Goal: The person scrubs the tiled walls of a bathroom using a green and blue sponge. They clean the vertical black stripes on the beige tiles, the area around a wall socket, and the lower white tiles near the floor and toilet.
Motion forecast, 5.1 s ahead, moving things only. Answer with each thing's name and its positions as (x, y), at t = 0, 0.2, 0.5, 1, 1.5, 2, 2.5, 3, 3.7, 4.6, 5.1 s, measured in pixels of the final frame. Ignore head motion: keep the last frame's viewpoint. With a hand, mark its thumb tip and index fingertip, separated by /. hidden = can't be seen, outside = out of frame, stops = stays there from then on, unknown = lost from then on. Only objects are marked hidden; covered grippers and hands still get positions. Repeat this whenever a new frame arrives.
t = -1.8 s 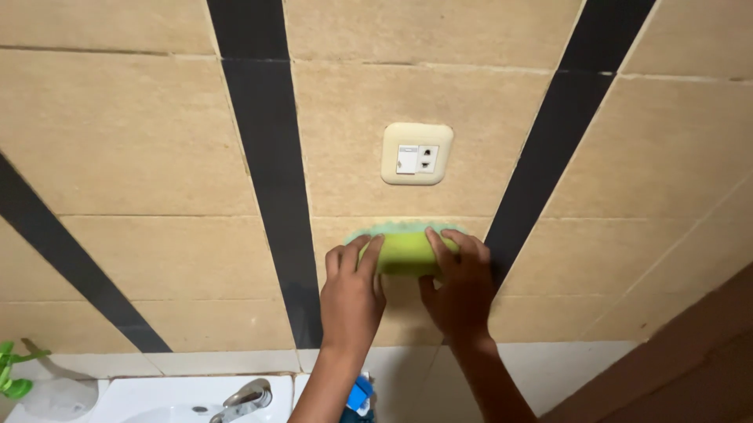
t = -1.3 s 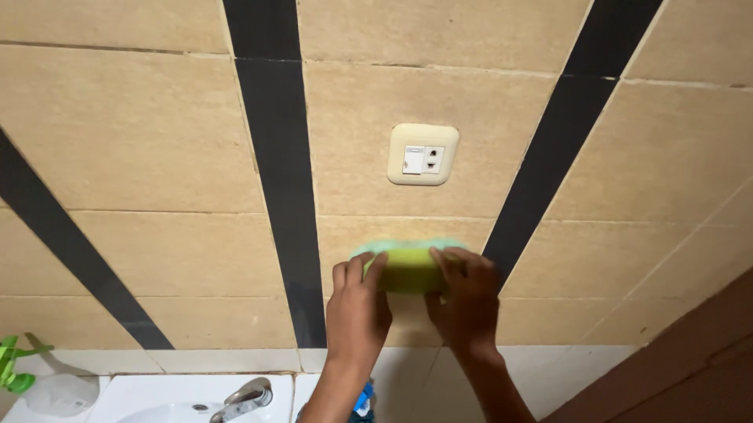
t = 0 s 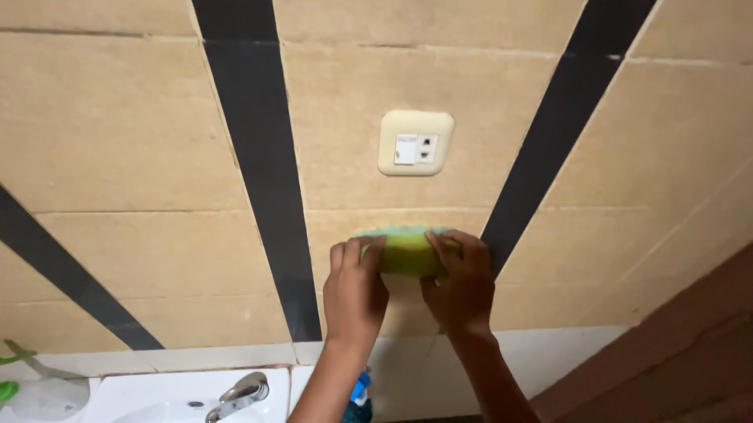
green and blue sponge: (407, 251) (407, 253) (405, 256) (397, 265) (268, 292) (115, 417) outside hidden hidden hidden hidden
left hand: (366, 274)/(383, 239) (365, 272)/(384, 241) (363, 276)/(380, 240) (363, 285)/(371, 246) (237, 329)/(231, 282) outside outside unknown
right hand: (430, 273)/(429, 237) (429, 272)/(428, 237) (435, 271)/(428, 236) (428, 289)/(423, 246) (303, 311)/(289, 267) (174, 407)/(128, 376) outside unknown

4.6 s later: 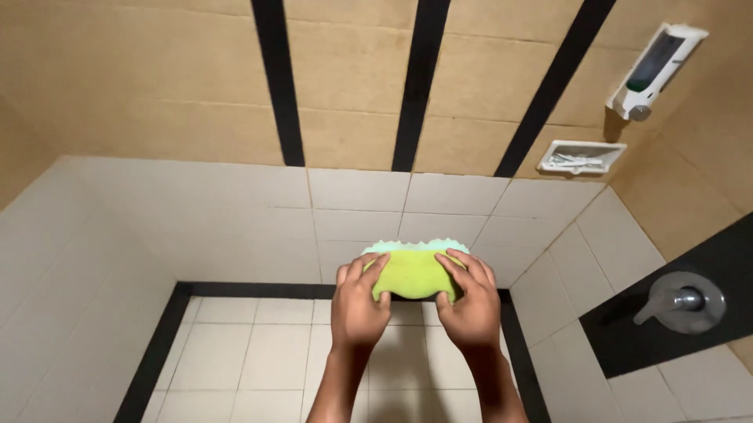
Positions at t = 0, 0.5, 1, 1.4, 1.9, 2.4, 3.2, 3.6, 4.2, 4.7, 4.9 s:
green and blue sponge: (414, 270) (437, 216) (510, 183) (516, 159) (486, 126) (459, 93) (466, 86) (494, 48) (499, 43) (494, 50) (494, 51)
left hand: (383, 294)/(387, 255) (413, 228)/(418, 196) (479, 193)/(492, 166) (490, 173)/(499, 144) (464, 140)/(469, 112) (437, 116)/(437, 88) (450, 103)/(452, 74) (468, 65)/(480, 32) (473, 67)/(483, 28) (470, 69)/(479, 34) (470, 71)/(479, 36)
right hand: (443, 293)/(439, 255) (454, 244)/(460, 209) (524, 208)/(533, 178) (537, 181)/(540, 151) (503, 145)/(507, 116) (475, 109)/(473, 86) (484, 99)/(483, 76) (508, 64)/(510, 39) (518, 63)/(519, 31) (509, 67)/(511, 39) (510, 69)/(511, 40)

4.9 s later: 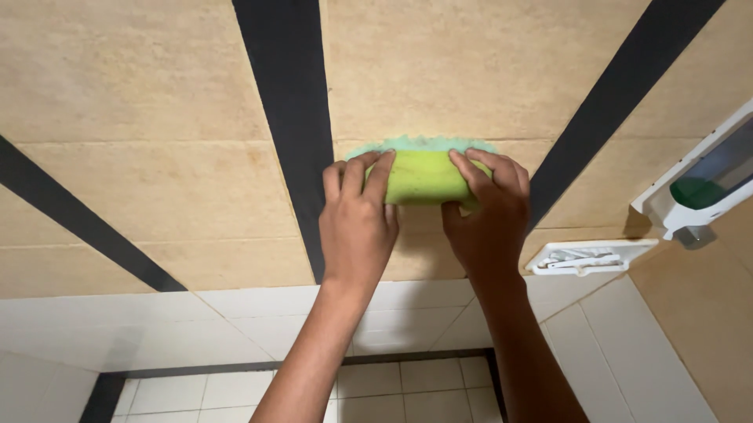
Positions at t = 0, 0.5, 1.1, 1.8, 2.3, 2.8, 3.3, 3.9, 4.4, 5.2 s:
green and blue sponge: (424, 172) (423, 172) (424, 190) (429, 182) (433, 173) (437, 183) (414, 236) (453, 203) (512, 178) (546, 168)
left hand: (384, 207)/(390, 152) (372, 202)/(388, 153) (376, 224)/(392, 172) (383, 206)/(398, 166) (387, 202)/(401, 156) (397, 218)/(403, 169) (387, 262)/(390, 224) (417, 233)/(426, 191) (470, 216)/(478, 165) (503, 198)/(520, 152)
right hand: (456, 196)/(453, 153) (455, 193)/(451, 155) (456, 217)/(451, 176) (454, 198)/(453, 169) (459, 191)/(462, 156) (466, 208)/(469, 171) (444, 252)/(438, 219) (479, 224)/(481, 185) (541, 199)/(548, 160) (571, 190)/(585, 143)

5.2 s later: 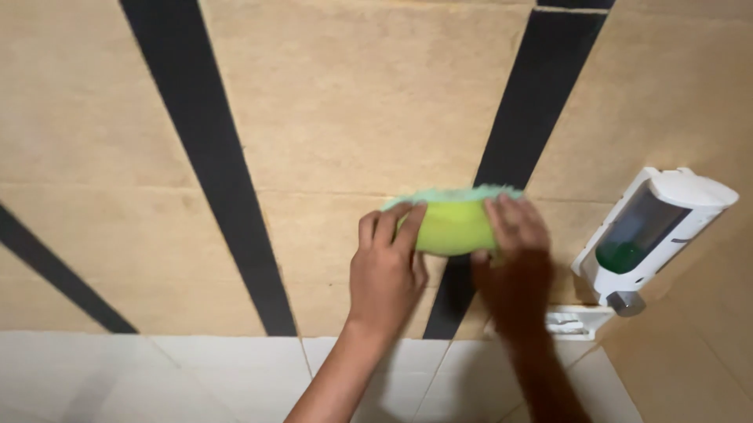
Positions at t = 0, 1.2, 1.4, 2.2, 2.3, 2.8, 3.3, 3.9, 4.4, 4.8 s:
green and blue sponge: (453, 222) (423, 317) (410, 296) (374, 305) (361, 284) (343, 306) (343, 288) (336, 291) (339, 322) (338, 310)
left hand: (412, 250)/(421, 205) (388, 336)/(398, 303) (375, 324)/(382, 282) (343, 326)/(351, 291) (327, 307)/(334, 272) (316, 327)/(323, 294) (309, 310)/(319, 278) (309, 318)/(315, 276) (311, 341)/(323, 306) (312, 327)/(323, 294)
right hand: (485, 245)/(489, 201) (453, 329)/(447, 300) (440, 316)/(439, 286) (401, 325)/(397, 292) (392, 308)/(390, 275) (373, 316)/(366, 289) (369, 299)/(364, 273) (366, 316)/(360, 277) (363, 338)/(357, 311) (361, 322)/(358, 297)

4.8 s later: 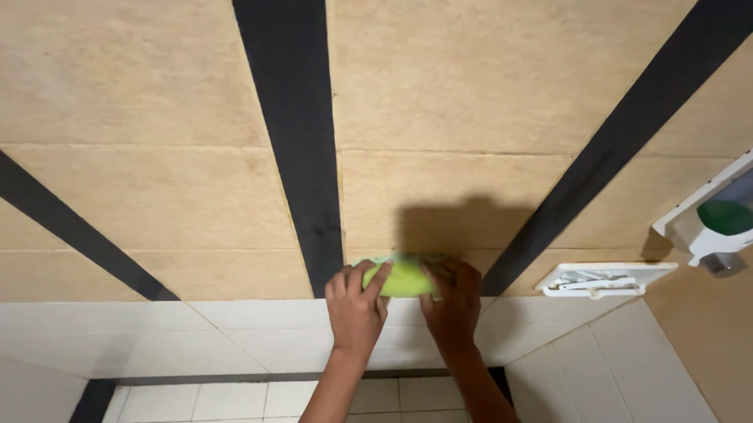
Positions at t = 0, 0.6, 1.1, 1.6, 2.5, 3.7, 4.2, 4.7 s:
green and blue sponge: (402, 276) (446, 271) (453, 278) (426, 298) (342, 293) (238, 289) (197, 273) (219, 292)
left hand: (374, 293)/(388, 261) (411, 298)/(428, 262) (423, 304)/(435, 267) (398, 319)/(413, 289) (314, 316)/(326, 282) (203, 302)/(221, 282) (170, 289)/(171, 262) (190, 309)/(199, 282)
right hand: (425, 287)/(424, 262) (477, 291)/(471, 257) (478, 300)/(476, 268) (450, 309)/(451, 283) (376, 312)/(367, 279) (265, 302)/(253, 275) (233, 295)/(214, 260) (249, 315)/(234, 281)

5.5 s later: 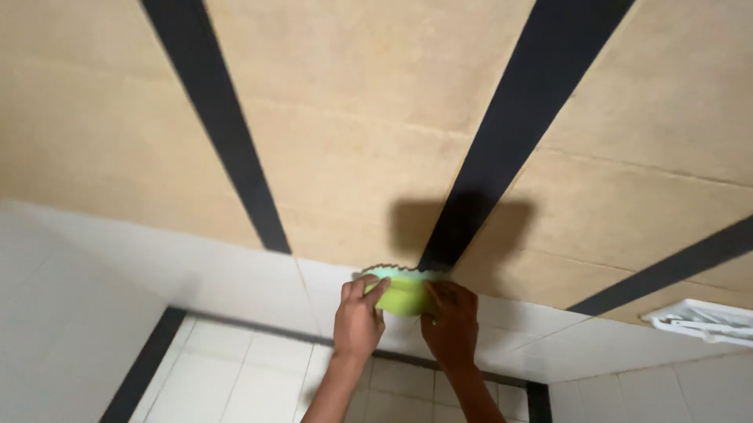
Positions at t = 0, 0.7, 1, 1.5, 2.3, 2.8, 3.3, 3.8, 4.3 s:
green and blue sponge: (400, 291) (378, 349) (438, 391) outside outside outside outside outside outside
left hand: (373, 313)/(388, 279) (364, 385)/(354, 331) (412, 417)/(426, 370) outside outside outside outside outside outside
right hand: (427, 316)/(426, 283) (400, 373)/(400, 334) outside/(469, 387) outside unknown

